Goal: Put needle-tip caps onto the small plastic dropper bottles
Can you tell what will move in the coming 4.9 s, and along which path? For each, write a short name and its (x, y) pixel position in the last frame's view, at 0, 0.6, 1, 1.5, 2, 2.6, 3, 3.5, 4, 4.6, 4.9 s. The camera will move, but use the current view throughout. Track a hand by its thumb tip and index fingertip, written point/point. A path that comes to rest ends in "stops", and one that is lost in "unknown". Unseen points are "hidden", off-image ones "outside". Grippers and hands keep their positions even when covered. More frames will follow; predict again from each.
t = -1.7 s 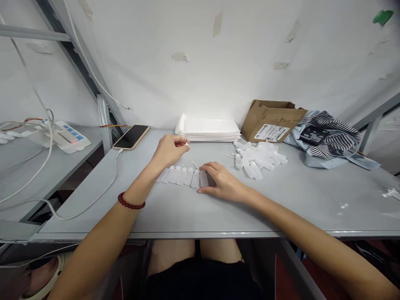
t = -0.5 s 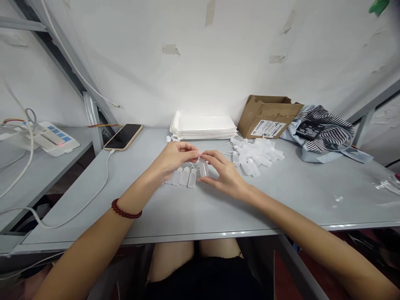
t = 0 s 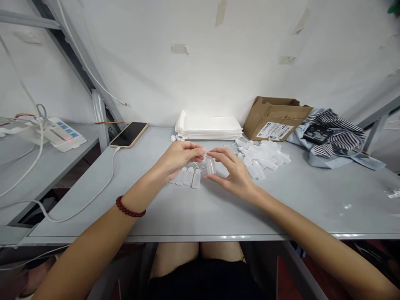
translucent dropper bottle: (211, 165) (209, 166) (207, 163) (214, 157) (216, 157) (212, 156) (214, 156) (220, 154) (220, 150) (222, 153) (223, 154)
white needle-tip cap: (205, 152) (203, 155) (202, 153) (207, 152) (208, 150) (203, 152) (206, 152) (213, 151) (212, 148) (225, 149) (231, 149)
left hand: (208, 149)/(206, 152) (209, 151)/(204, 157) (210, 152)/(200, 160) (211, 151)/(205, 152) (213, 155)/(210, 148) (207, 140)/(199, 163) (211, 147)/(205, 160) (215, 151)/(212, 156) (206, 147)/(205, 149) (179, 144)/(177, 138) (179, 147)/(178, 141)
right hand: (206, 174)/(205, 154) (207, 177)/(202, 158) (210, 174)/(202, 161) (221, 156)/(214, 158) (220, 151)/(222, 168) (219, 159)/(217, 155) (221, 156)/(220, 154) (225, 149)/(227, 156) (227, 146)/(228, 152) (239, 148)/(236, 149) (200, 180)/(202, 168)

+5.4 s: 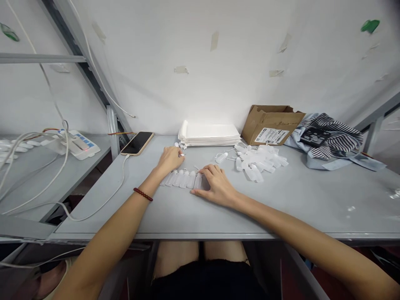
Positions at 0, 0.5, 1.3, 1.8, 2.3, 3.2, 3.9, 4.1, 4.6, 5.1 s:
translucent dropper bottle: (198, 182) (212, 166) (214, 164) (210, 166) (211, 163) (214, 159) (215, 156) (216, 156) (215, 158) (215, 159)
white needle-tip cap: (182, 152) (195, 151) (204, 152) (205, 153) (206, 154) (205, 151) (206, 153) stops
left hand: (186, 153)/(184, 149) (200, 152)/(196, 151) (206, 154)/(205, 152) (208, 153)/(210, 155) (207, 152)/(209, 155) (207, 150)/(206, 147) (207, 153)/(206, 148) (207, 154)/(206, 148) stops
right hand: (192, 192)/(197, 175) (206, 175)/(212, 159) (209, 172)/(213, 155) (206, 177)/(207, 156) (210, 172)/(207, 154) (215, 166)/(211, 152) (225, 153)/(211, 156) (224, 152)/(214, 160) (221, 152)/(216, 167) (219, 154)/(218, 169)

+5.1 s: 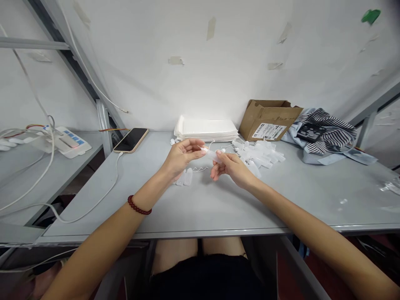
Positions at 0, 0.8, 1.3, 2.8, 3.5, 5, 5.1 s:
translucent dropper bottle: (213, 156) (218, 163) (218, 165) (221, 167) (217, 167) hidden hidden
white needle-tip cap: (205, 149) (210, 155) (211, 158) (211, 163) (212, 164) hidden hidden
left hand: (207, 152)/(204, 145) (213, 159)/(212, 154) (213, 157)/(213, 161) (215, 165)/(214, 161) (216, 163)/(208, 177) unknown
right hand: (216, 150)/(215, 165) (215, 152)/(214, 162) (216, 156)/(219, 158) (216, 154)/(219, 158) (214, 159)/(217, 162) (197, 177)/(197, 169) (194, 182)/(194, 172)

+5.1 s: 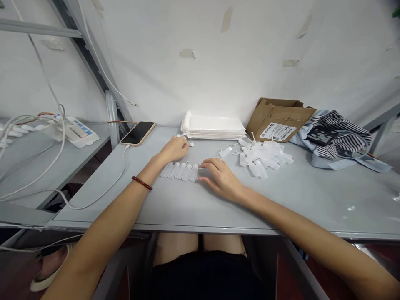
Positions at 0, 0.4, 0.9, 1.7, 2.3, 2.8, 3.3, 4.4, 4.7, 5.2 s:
translucent dropper bottle: (193, 173) (193, 173) (192, 173) (198, 170) (210, 155) (213, 150) (214, 152) (218, 153) (214, 154) (214, 157)
white needle-tip cap: (192, 145) (197, 157) (197, 156) (196, 147) (201, 148) (201, 148) (204, 151) (209, 150) (208, 148) (207, 153)
right hand: (200, 178)/(199, 168) (190, 181)/(193, 165) (188, 182)/(192, 166) (196, 179)/(194, 162) (211, 160)/(205, 148) (222, 146)/(211, 150) (216, 150)/(211, 148) (215, 153)/(218, 159) (219, 148)/(219, 166) (211, 157)/(222, 166)

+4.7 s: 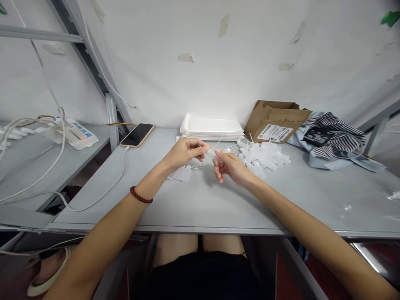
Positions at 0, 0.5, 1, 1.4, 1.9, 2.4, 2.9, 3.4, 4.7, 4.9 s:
translucent dropper bottle: (212, 156) (212, 159) (217, 158) (216, 158) (218, 153) (230, 154) (230, 160) (230, 167) hidden hidden
translucent dropper bottle: (186, 174) (186, 174) (186, 174) (186, 174) (186, 174) (186, 174) (186, 174) (185, 172) (207, 158) (207, 159)
white needle-tip cap: (207, 150) (206, 155) (209, 152) (210, 153) (212, 149) (229, 149) (230, 154) (230, 160) hidden hidden
white needle-tip cap: hidden hidden hidden hidden hidden (178, 140) (177, 144) (177, 141) (203, 147) (203, 147)
left hand: (211, 149)/(209, 153) (212, 150)/(199, 160) (213, 154)/(211, 157) (214, 150)/(207, 159) (203, 142)/(202, 150) (180, 143)/(179, 138) (180, 146)/(179, 142) (182, 143)/(180, 139) (206, 144)/(204, 149) (206, 145)/(204, 148)
right hand: (217, 150)/(218, 168) (210, 158)/(221, 167) (216, 149)/(223, 167) (210, 158)/(217, 163) (215, 151)/(221, 164) (229, 152)/(233, 157) (213, 160)/(215, 157) (178, 184)/(185, 166) (206, 167)/(205, 153) (206, 167)/(204, 154)

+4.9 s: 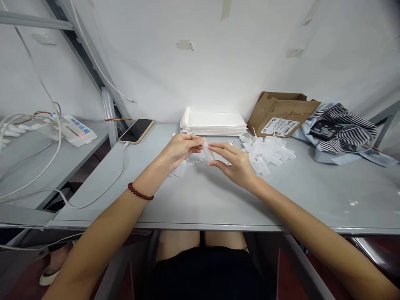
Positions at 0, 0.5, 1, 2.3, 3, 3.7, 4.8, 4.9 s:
translucent dropper bottle: (208, 154) (208, 150) (210, 148) (213, 149) (213, 151) (215, 151) stops
left hand: (207, 140)/(205, 143) (205, 138)/(203, 140) (205, 140)/(203, 137) (213, 136)/(206, 144) (211, 136)/(206, 151) (213, 138)/(212, 149) stops
right hand: (208, 163)/(205, 150) (211, 159)/(205, 150) (216, 151)/(211, 146) (212, 153)/(210, 150) (212, 154)/(210, 151) (217, 148)/(209, 158) (219, 148)/(211, 155) (218, 148)/(212, 155)

